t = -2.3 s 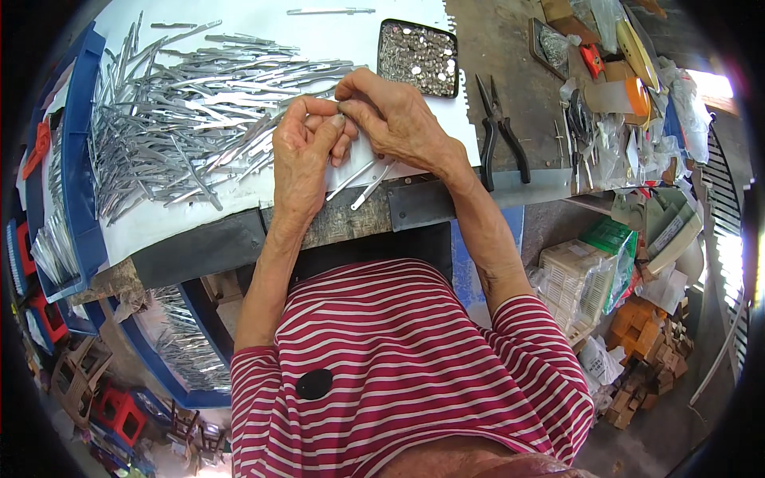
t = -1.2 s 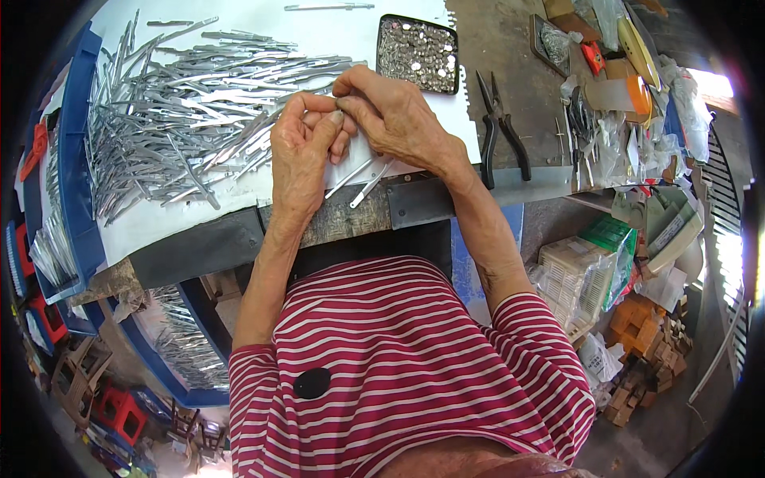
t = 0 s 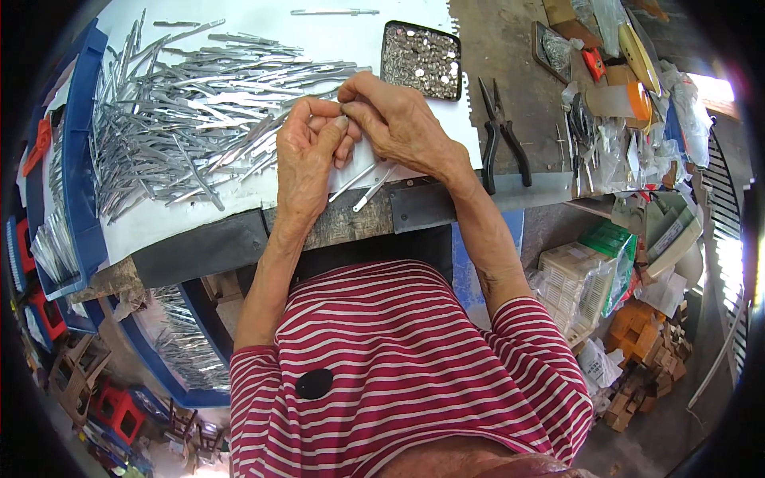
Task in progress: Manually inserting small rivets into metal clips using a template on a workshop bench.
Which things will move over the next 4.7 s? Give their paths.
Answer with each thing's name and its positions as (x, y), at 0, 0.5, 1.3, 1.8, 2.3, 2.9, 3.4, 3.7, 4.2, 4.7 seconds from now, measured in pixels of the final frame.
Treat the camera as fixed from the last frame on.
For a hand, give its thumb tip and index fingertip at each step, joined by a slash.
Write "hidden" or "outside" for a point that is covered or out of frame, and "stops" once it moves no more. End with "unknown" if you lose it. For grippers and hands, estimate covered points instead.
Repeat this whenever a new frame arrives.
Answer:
right hand: (351, 105)/(353, 98) (354, 106)/(354, 99) (355, 109)/(351, 93) (366, 93)/(366, 73) (365, 99)/(364, 87) (354, 109)/(356, 102) (358, 105)/(359, 102) (353, 109)/(353, 106) (356, 108)/(358, 111) (358, 105)/(359, 108)

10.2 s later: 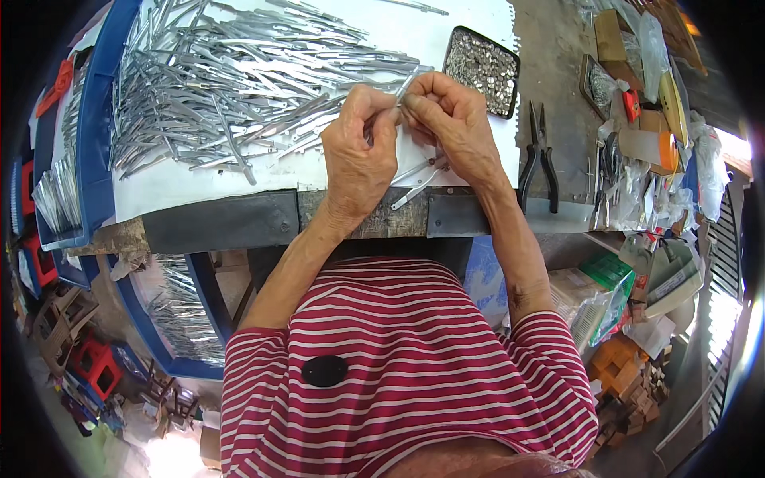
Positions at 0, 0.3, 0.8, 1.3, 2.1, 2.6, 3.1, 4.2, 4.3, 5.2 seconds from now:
thin silver metal clip strip: (404, 88) (406, 89) (408, 91) (413, 90) (413, 93) (415, 101) stops
left hand: (393, 111)/(395, 106) (396, 114)/(398, 107) (397, 116)/(403, 107) (395, 121)/(412, 110) (409, 119)/(405, 108) (404, 124)/(405, 113) (406, 120)/(408, 114) stops
right hand: (410, 100)/(407, 106) (411, 102)/(409, 105) (412, 103)/(411, 108) (428, 102)/(420, 103) (507, 69)/(500, 65) (491, 82)/(489, 80) (486, 86)/(487, 85) (479, 82)/(481, 81) (480, 83)/(482, 82) (483, 85)/(487, 85)

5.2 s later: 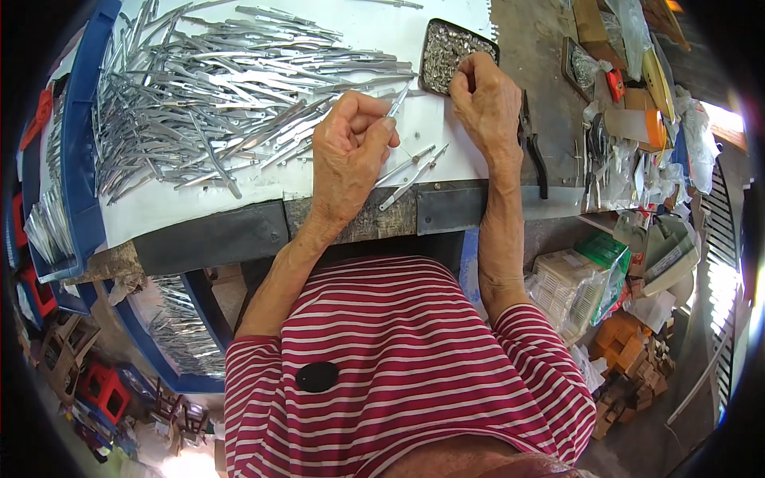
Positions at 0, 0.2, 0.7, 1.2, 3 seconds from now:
thin silver metal clip strip: (397, 102) (397, 101) (400, 100) (404, 105) (412, 115)
left hand: (390, 122)/(392, 115) (389, 123)/(390, 116) (390, 124)/(390, 117) (394, 126)/(394, 121) (402, 135)/(402, 130)
right hand: (463, 76)/(467, 76) (464, 73)/(468, 72) (451, 77)/(453, 75) (444, 80)/(447, 78) (441, 82)/(447, 78)

